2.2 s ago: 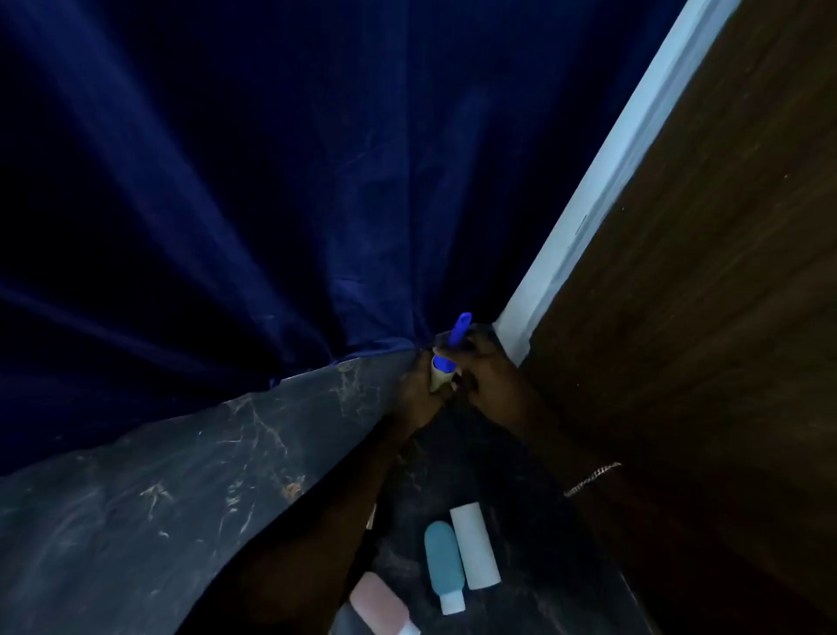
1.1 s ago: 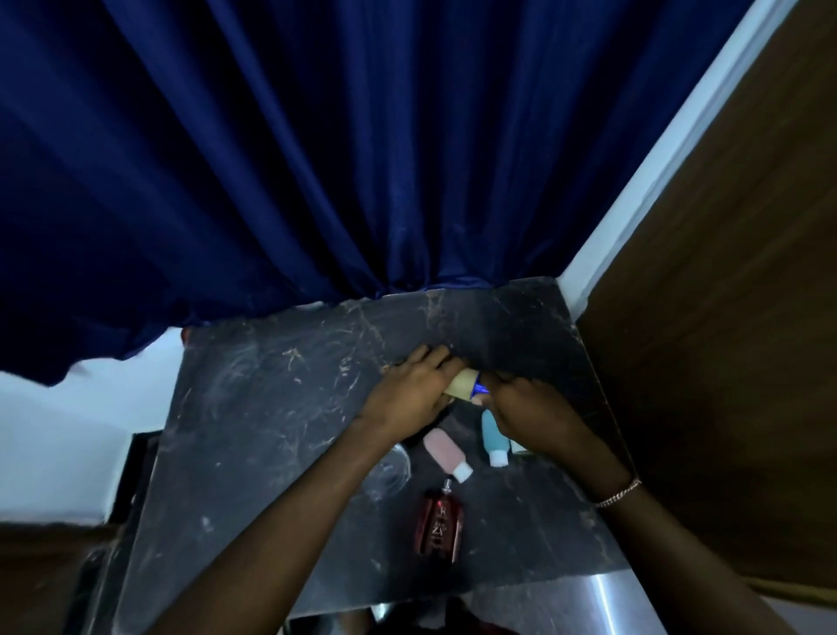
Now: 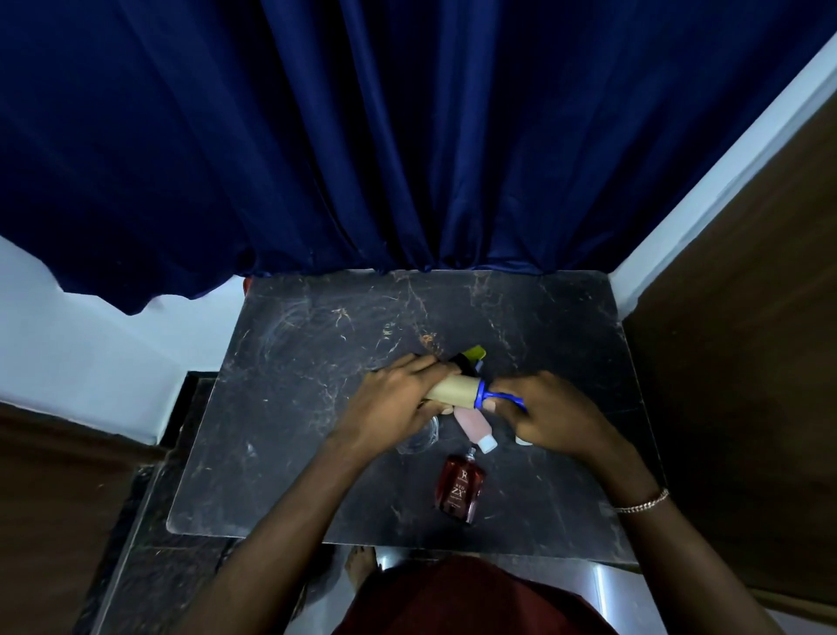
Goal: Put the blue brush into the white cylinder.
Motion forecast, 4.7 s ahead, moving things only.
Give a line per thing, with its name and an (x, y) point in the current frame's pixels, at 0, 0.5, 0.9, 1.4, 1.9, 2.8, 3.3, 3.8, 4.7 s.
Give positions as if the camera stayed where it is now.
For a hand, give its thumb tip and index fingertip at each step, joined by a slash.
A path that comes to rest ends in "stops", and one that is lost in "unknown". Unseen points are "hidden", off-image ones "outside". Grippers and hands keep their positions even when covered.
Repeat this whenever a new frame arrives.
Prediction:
blue lint roller handle: (485, 394) (532, 388) (494, 389) (376, 414) (200, 494) (192, 574) (256, 552) (216, 577) (182, 527)
tan cardboard roll: (450, 390) (361, 386) (338, 408) (252, 459) (88, 576) (140, 634) (219, 596) (175, 613) hidden
left hand: (445, 405)/(455, 363) (368, 403)/(366, 371) (347, 426)/(339, 393) (262, 479)/(252, 443) (102, 591)/(94, 568) outside/(140, 631) (230, 602)/(212, 596) outside/(157, 621) (145, 608)/(108, 550)
right hand: (500, 404)/(499, 401) (556, 398)/(550, 393) (514, 400)/(516, 402) (398, 422)/(408, 434) (219, 506)/(232, 515) (205, 587)/(204, 593) (267, 563)/(269, 565) (228, 588)/(230, 594) (194, 551)/(206, 562)

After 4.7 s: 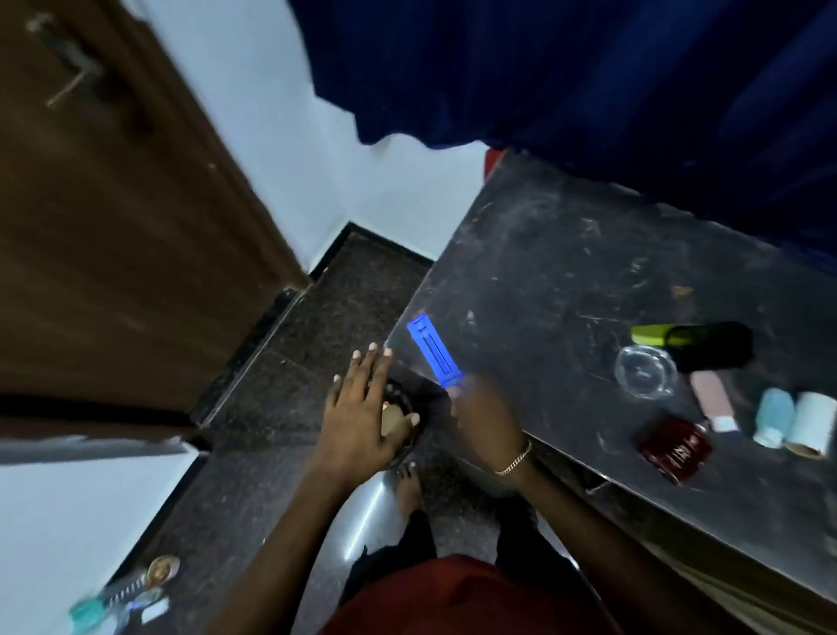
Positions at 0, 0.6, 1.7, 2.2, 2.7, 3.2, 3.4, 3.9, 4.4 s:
blue lint roller handle: (441, 363) (706, 376) outside outside outside outside outside outside outside
white cylindrical roll: (812, 424) (812, 424) (780, 421) outside outside outside outside outside outside
left hand: (411, 416)/(381, 354) (643, 416)/(637, 343) (783, 444)/(813, 419) outside outside outside outside outside outside
right hand: (452, 388)/(454, 401) (711, 405)/(704, 414) outside outside outside outside outside outside outside

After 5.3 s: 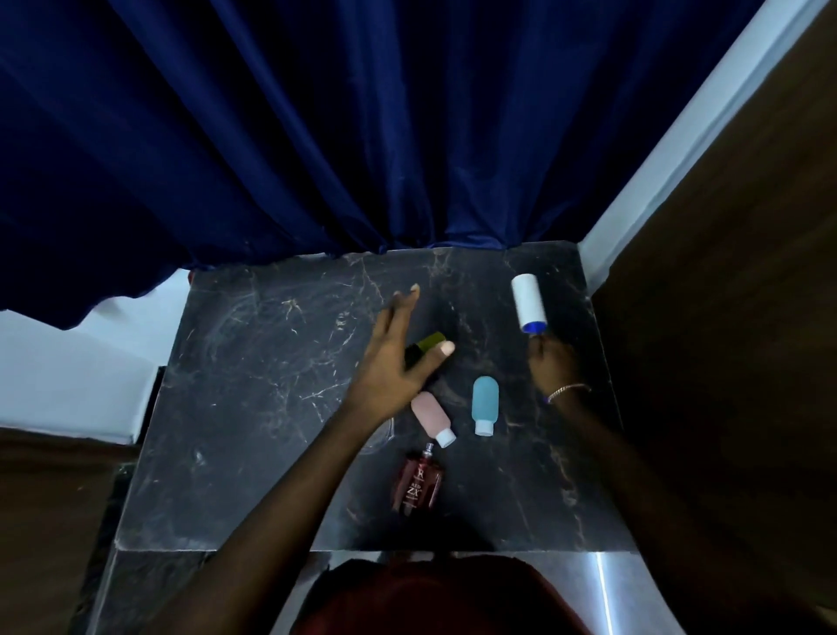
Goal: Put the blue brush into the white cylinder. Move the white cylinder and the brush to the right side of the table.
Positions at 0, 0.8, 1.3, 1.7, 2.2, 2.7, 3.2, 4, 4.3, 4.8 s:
blue lint roller handle: (535, 329) (519, 307) (483, 313) (563, 304) (530, 303) (473, 312) (548, 301) (490, 306) (458, 314) (525, 299)
white cylindrical roll: (528, 301) (513, 282) (474, 290) (560, 278) (527, 278) (467, 286) (546, 275) (482, 282) (449, 290) (520, 274)
left hand: (449, 343)/(414, 285) (423, 357)/(391, 302) (420, 353)/(388, 301) (418, 347)/(385, 295) (417, 346)/(383, 295) (409, 344)/(376, 293) (418, 340)/(384, 289) (413, 342)/(380, 293) (404, 343)/(370, 296) (405, 336)/(371, 292)
right hand: (535, 335)/(535, 350) (517, 322)/(532, 312) (484, 330)/(495, 320) (558, 318)/(577, 315) (526, 318)/(540, 314) (471, 323)/(484, 315) (543, 310)/(557, 316) (488, 319)/(501, 312) (459, 324)/(470, 316) (523, 311)/(536, 311)

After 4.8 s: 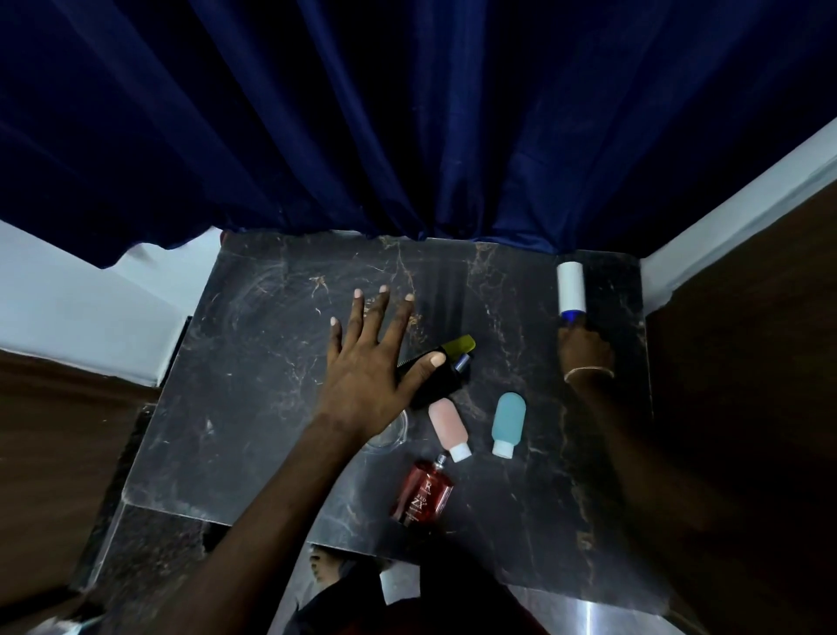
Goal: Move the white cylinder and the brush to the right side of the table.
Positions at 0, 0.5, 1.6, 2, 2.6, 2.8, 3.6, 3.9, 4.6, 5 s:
blue lint roller handle: (572, 316) (588, 318) (504, 314) (568, 306) (502, 309) (510, 306) (561, 257) (579, 245) (577, 256) (575, 258)
white cylindrical roll: (570, 287) (588, 287) (495, 285) (564, 277) (497, 282) (504, 277) (537, 262) (564, 263) (564, 274) (564, 276)
left hand: (435, 351)/(404, 294) (445, 350)/(415, 290) (430, 353)/(399, 295) (436, 353)/(406, 294) (433, 363)/(404, 304) (432, 362)/(405, 304) (540, 288)/(535, 252) (567, 273)/(563, 253) (567, 281)/(563, 264) (555, 291)/(552, 267)
right hand: (567, 329)/(581, 330) (582, 332)/(599, 332) (500, 326)/(515, 320) (563, 321)/(577, 320) (498, 317)/(509, 315) (506, 311)/(515, 318) (576, 262)/(578, 250) (582, 234)/(593, 225) (582, 250)/(587, 239) (579, 254)/(586, 243)

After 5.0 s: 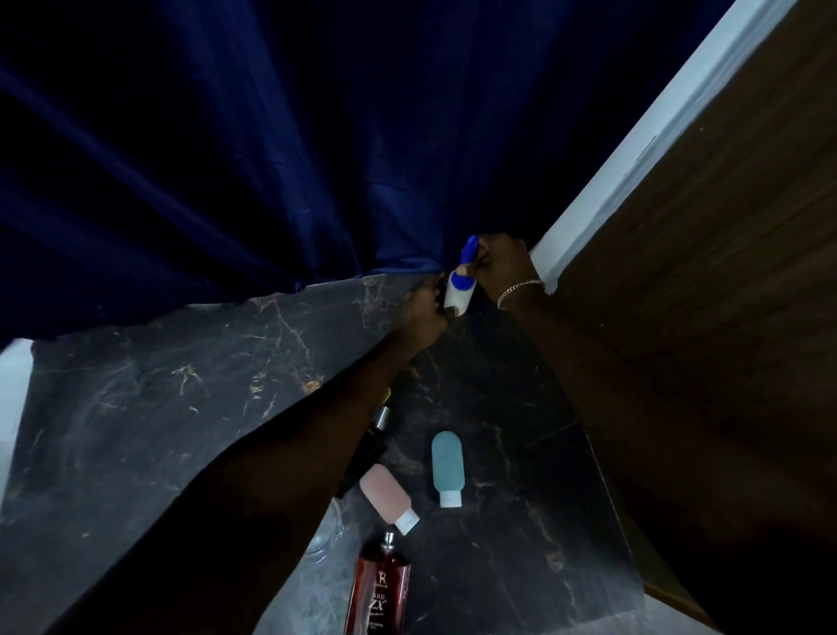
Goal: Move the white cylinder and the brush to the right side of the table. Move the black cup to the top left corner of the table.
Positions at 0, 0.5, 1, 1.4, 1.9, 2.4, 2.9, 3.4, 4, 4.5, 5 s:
black cup: (360, 457) (360, 457) (360, 457) (360, 457) (360, 457) (348, 456) (350, 455) (344, 461) (231, 469) (101, 464) (34, 439)
left hand: (454, 312)/(444, 288) (439, 312)/(418, 277) (409, 367)/(389, 305) (340, 467)/(308, 404) (339, 511)/(295, 458) (343, 503)/(312, 453) (341, 500)/(316, 451) (346, 501)/(300, 446) (176, 517)/(186, 496) (53, 490)/(52, 482) (28, 488)/(3, 437)
right hand: (466, 272)/(469, 259) (464, 278)/(477, 247) (466, 328)/(502, 275) (405, 443)/(428, 390) (369, 484)/(387, 435) (372, 477)/(382, 428) (383, 475)/(380, 432) (367, 435)/(367, 436) (287, 483)/(261, 437) (84, 528)/(108, 431) (17, 489)/(19, 419)

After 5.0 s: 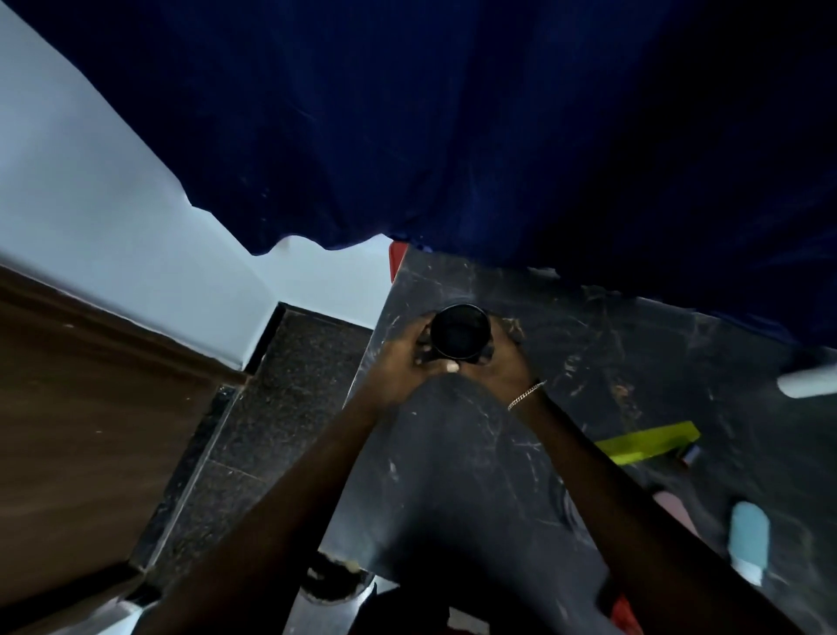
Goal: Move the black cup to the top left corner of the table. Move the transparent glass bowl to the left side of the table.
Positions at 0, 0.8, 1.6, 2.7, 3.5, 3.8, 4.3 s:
black cup: (460, 334) (428, 291) stops
transparent glass bowl: (575, 511) (575, 511) (575, 511) (575, 511) (574, 491) (528, 461) (440, 406)
left hand: (455, 370)/(440, 322) (429, 310)/(414, 269) (425, 363)/(405, 323) (595, 515)/(571, 463) (566, 498)/(564, 486) (519, 470)/(513, 463) (422, 413)/(419, 402)
right hand: (448, 367)/(464, 316) (416, 314)/(441, 277) (437, 359)/(471, 307) (627, 524)/(642, 496) (617, 518)/(617, 501) (568, 482)/(568, 461) (469, 413)/(470, 401)

